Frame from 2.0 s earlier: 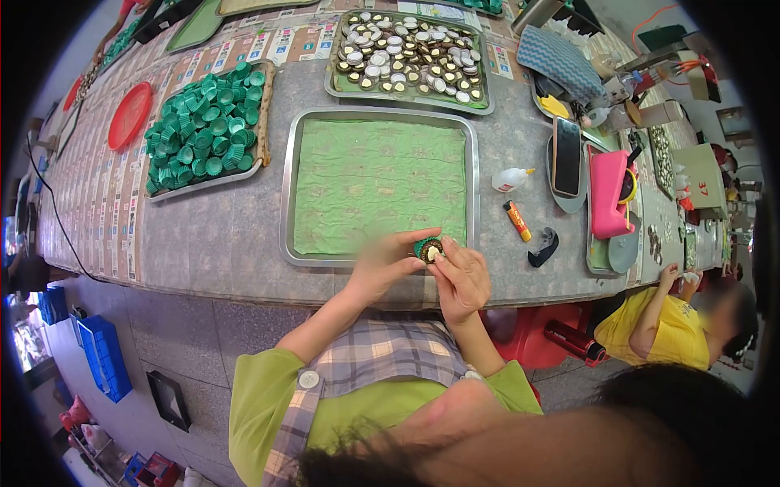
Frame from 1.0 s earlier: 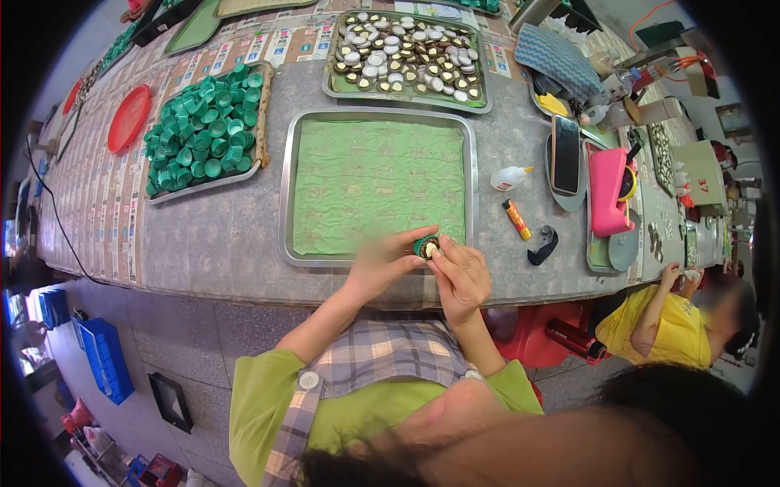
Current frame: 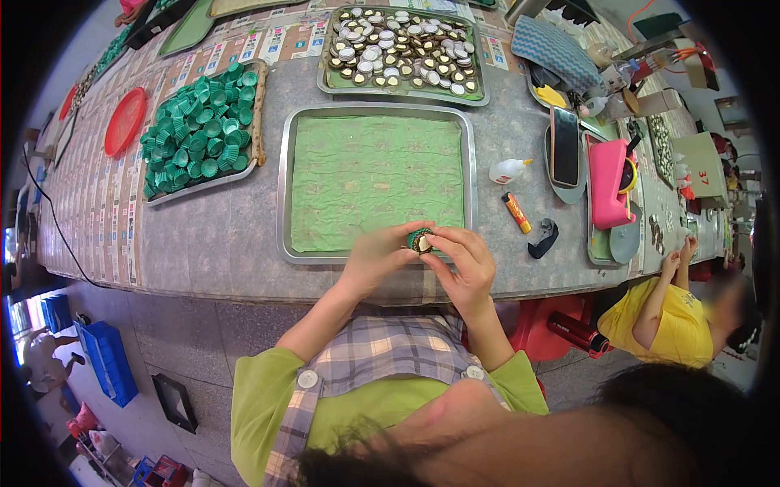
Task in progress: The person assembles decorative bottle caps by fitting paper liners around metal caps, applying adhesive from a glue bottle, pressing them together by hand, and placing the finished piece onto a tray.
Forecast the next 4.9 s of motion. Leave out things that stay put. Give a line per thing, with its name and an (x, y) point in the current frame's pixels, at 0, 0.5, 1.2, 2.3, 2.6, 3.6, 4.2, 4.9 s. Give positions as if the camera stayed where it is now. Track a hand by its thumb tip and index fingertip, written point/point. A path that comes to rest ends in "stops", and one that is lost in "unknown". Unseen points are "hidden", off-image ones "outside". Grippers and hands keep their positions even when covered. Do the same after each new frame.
green fluted cup: (417, 239) (418, 244) (421, 249) (421, 248) (422, 248) (423, 248) (438, 251) (443, 263)
brown disc with cream heart: (423, 242) (424, 248) (427, 254) (428, 253) (428, 253) (429, 253) (442, 257) (448, 267)
right hand: (427, 252)/(436, 237) (426, 257)/(436, 242) (428, 264)/(439, 250) (428, 262)/(440, 248) (429, 263)/(440, 249) (431, 261)/(442, 247) (446, 273)/(458, 261) (451, 283)/(464, 271)

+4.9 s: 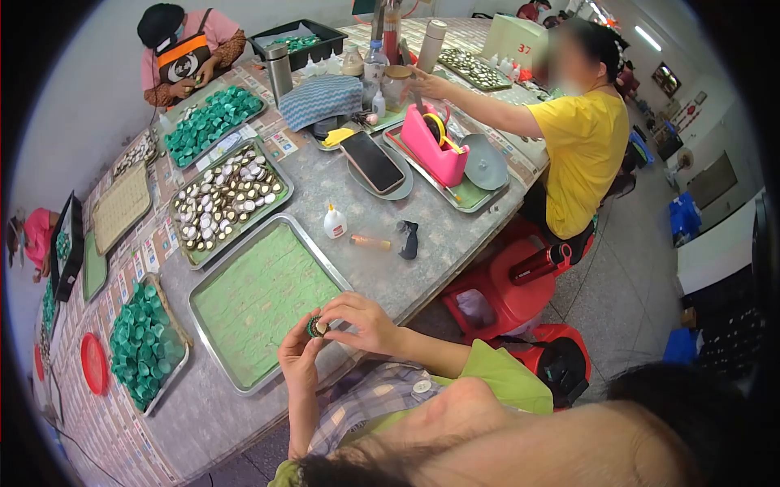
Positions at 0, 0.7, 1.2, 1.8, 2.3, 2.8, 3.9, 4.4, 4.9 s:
green fluted cup: (314, 326) (311, 322) (310, 324) (307, 323) (310, 326) (311, 323) (303, 326) (302, 327) (299, 332)
brown disc with cream heart: (321, 326) (317, 322) (315, 324) (313, 324) (316, 325) (317, 324) (308, 325) (306, 328) (304, 332)
left hand: (320, 337)/(308, 313) (318, 332)/(307, 309) (314, 334)/(304, 312) (313, 334)/(302, 313) (314, 336)/(303, 314) (316, 334)/(306, 313) (307, 336)/(298, 314) (305, 339)/(296, 318) (297, 340)/(291, 319)
right hand: (331, 335)/(327, 321) (325, 329)/(323, 315) (323, 331)/(321, 317) (321, 332)/(318, 318) (324, 334)/(320, 319) (326, 332)/(323, 317) (316, 335)/(313, 321) (315, 337)/(312, 322) (312, 340)/(309, 325)

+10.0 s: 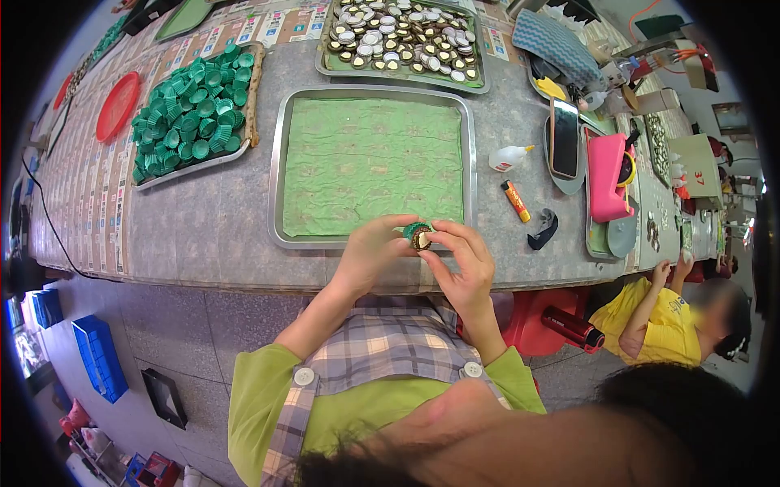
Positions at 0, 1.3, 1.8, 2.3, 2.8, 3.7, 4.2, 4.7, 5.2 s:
green fluted cup: (417, 233) (418, 236) (417, 236) (418, 235) (419, 232) (427, 208) (431, 206) (432, 208) (444, 215)
brown disc with cream heart: (422, 240) (424, 242) (424, 241) (425, 240) (424, 237) (432, 209) (434, 207) (436, 209) (449, 216)
right hand: (426, 250)/(435, 234) (426, 252)/(436, 239) (426, 251)/(434, 236) (427, 250)/(436, 235) (428, 248)/(436, 233) (435, 219)/(441, 207) (437, 217)/(444, 207) (437, 219)/(444, 209) (446, 228)/(458, 213)

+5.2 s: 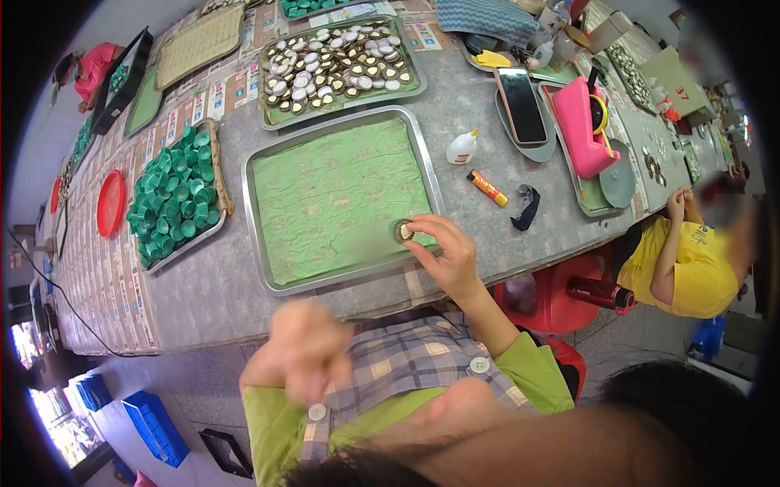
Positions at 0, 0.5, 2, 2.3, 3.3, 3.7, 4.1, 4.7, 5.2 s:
green fluted cup: (401, 230) (390, 254) stops
brown disc with cream heart: (406, 230) (392, 257) stops
left hand: (354, 360)/(331, 351) (395, 271)/(391, 233) (396, 274)/(392, 238) (397, 274)/(393, 237) (392, 269)/(394, 237) (396, 270)/(397, 236) stops
right hand: (408, 242)/(413, 225) (400, 265)/(403, 247) (401, 268)/(405, 250) stops

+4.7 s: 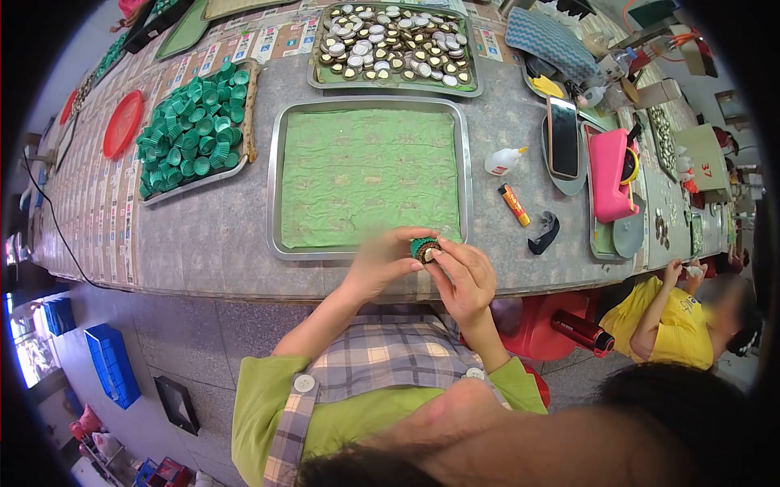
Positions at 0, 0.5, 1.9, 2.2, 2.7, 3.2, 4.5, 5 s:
green fluted cup: (422, 248) (422, 247) (395, 231) (392, 227) (394, 230) stops
brown disc with cream heart: (429, 253) (428, 251) (420, 216) stops
white glue bottle with yellow nozzle: (502, 162) (502, 162) (502, 162) (502, 162) (505, 163) (491, 222) (459, 247) (461, 244)
left hand: (423, 266)/(429, 230) (424, 263)/(431, 231) (381, 226)/(395, 209) (375, 222)/(395, 206) (373, 222)/(395, 207) (380, 223)/(399, 206) (381, 223)/(399, 214) (390, 233)/(396, 209)
right hand: (430, 261)/(439, 250) (430, 260)/(437, 249) (425, 226)/(430, 211) (509, 190)/(534, 180) (490, 169)/(507, 154) (488, 236)/(490, 208) (452, 255)/(473, 238) (462, 254)/(473, 237)

